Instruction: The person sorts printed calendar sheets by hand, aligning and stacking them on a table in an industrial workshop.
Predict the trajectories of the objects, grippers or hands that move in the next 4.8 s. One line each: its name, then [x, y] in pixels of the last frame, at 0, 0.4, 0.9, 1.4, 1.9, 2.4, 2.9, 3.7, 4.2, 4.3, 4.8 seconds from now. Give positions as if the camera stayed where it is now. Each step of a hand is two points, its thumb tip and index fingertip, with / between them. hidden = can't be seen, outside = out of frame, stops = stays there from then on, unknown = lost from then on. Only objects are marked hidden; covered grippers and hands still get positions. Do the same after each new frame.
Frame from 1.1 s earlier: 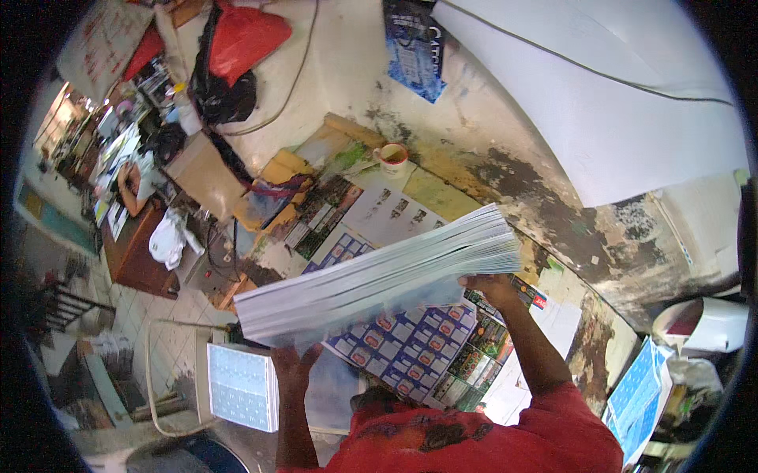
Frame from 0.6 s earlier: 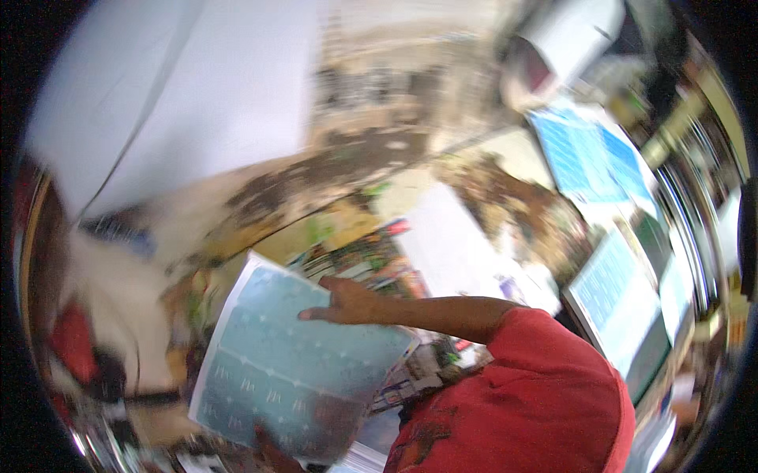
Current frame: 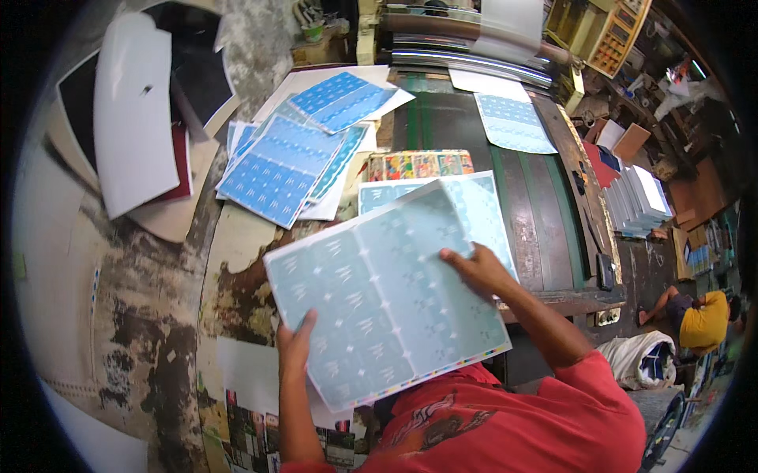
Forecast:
stack of pale teal printed sheets: [385, 296] [436, 239] [438, 243] [439, 242] [429, 248] [440, 238] [450, 229] stops
left hand: [311, 316]/[304, 311] [376, 226]/[361, 237] [385, 275]/[374, 286] [379, 278]/[370, 288] [391, 308]/[392, 302] [378, 330]/[384, 320] [365, 348]/[372, 356] [493, 342]/[488, 343] [567, 330]/[569, 322] [576, 318]/[578, 310] [556, 388]/[552, 384]
right hand: [441, 256]/[454, 259] [492, 209]/[499, 229] [519, 209]/[516, 227] [509, 203]/[509, 216] [376, 166]/[392, 169] [359, 175]/[370, 183] [501, 296]/[485, 322] [474, 434]/[475, 433] [499, 440]/[495, 444] [503, 440]/[498, 444] [531, 448]/[526, 451]

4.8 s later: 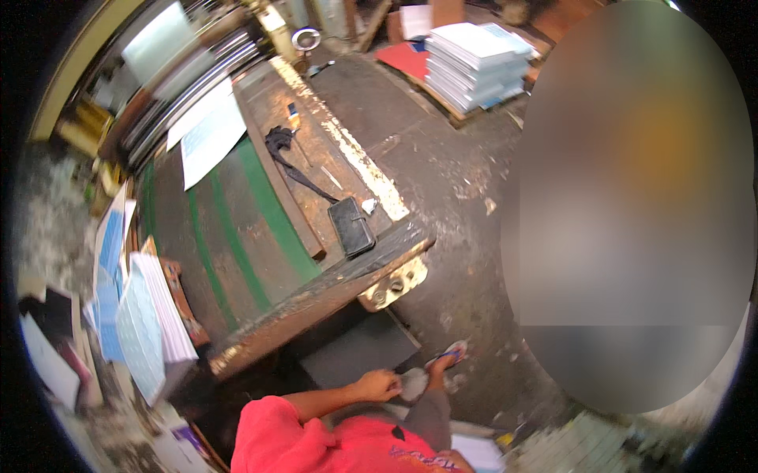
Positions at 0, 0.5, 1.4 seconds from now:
left hand: [399, 394]/[396, 387] [483, 376]/[480, 368] [444, 184]/[446, 195]
right hand: [436, 451]/[434, 455] [550, 338]/[547, 342] [476, 126]/[477, 132]

